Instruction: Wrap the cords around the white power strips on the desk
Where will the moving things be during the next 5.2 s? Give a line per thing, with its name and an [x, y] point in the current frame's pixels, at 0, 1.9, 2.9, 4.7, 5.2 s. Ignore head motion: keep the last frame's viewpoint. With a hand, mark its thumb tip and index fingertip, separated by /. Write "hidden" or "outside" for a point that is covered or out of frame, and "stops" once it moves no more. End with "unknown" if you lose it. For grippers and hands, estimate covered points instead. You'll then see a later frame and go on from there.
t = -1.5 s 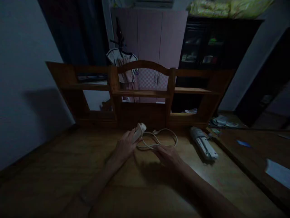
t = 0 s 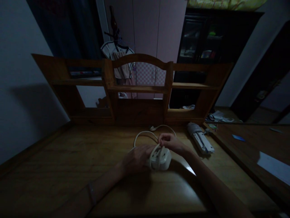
white power strip with cord: [147, 157] [124, 133] [139, 145] [129, 137] [116, 136]
left hand: [154, 169]/[157, 149] [129, 126]/[125, 120] [149, 151]/[152, 134] [139, 142]/[126, 128] unknown
right hand: [160, 143]/[160, 144] [158, 139]/[156, 136] [157, 147]/[159, 144] [167, 129]/[165, 127] [155, 139]/[155, 146]

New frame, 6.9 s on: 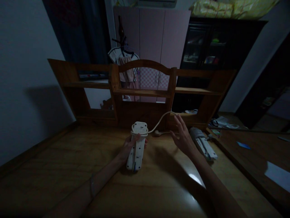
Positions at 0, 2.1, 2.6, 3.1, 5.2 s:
white power strip with cord: [137, 146] [142, 186] [142, 182] [139, 154] hidden
right hand: [174, 131]/[176, 117] [151, 177]/[156, 164] [149, 155]/[152, 156] [154, 144]/[151, 137] unknown

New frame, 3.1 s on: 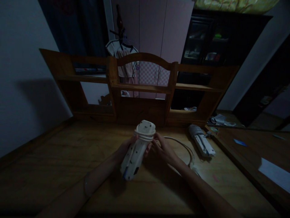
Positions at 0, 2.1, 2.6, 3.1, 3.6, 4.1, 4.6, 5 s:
white power strip with cord: [138, 150] hidden [126, 172] [125, 168] [133, 161] [134, 157] [101, 113] [115, 135]

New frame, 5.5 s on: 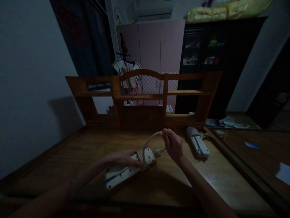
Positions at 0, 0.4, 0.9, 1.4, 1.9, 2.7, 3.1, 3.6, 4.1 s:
white power strip with cord: [130, 168] [138, 186] [142, 201] [136, 182] [125, 145] [139, 134] [145, 141] stops
left hand: [141, 165]/[144, 159] [152, 190]/[155, 174] [163, 204]/[168, 186] [149, 173]/[154, 153] [133, 137]/[132, 131] [143, 125]/[142, 124] [148, 135]/[143, 127] [148, 136]/[145, 132] [150, 139]/[145, 132]
right hand: [163, 135]/[161, 134] [159, 136]/[158, 134] [153, 141]/[151, 138] unknown

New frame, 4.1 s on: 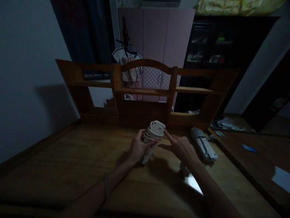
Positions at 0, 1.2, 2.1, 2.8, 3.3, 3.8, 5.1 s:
white power strip with cord: [150, 142] [150, 142] [143, 134] [149, 139] [151, 146] [152, 144] [150, 142]
left hand: [157, 141]/[150, 132] [157, 140]/[149, 130] [142, 130]/[147, 132] [156, 139]/[151, 136] [158, 144]/[150, 136] [159, 145]/[152, 135] [157, 140]/[150, 135]
right hand: [161, 144]/[164, 129] [164, 139]/[161, 136] [164, 138]/[161, 135] [164, 137]/[163, 136] [159, 142]/[169, 142] [161, 141]/[168, 145] [162, 142]/[166, 146]

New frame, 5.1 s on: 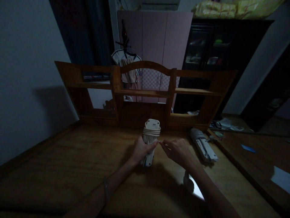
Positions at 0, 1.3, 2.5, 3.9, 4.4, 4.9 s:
white power strip with cord: [150, 144] [154, 146] [139, 131] [162, 163] [165, 159] [156, 142]
left hand: [157, 141]/[150, 136] [159, 149]/[152, 137] [143, 134]/[135, 124] [164, 172]/[165, 159] [170, 168]/[165, 152] [161, 149]/[153, 134]

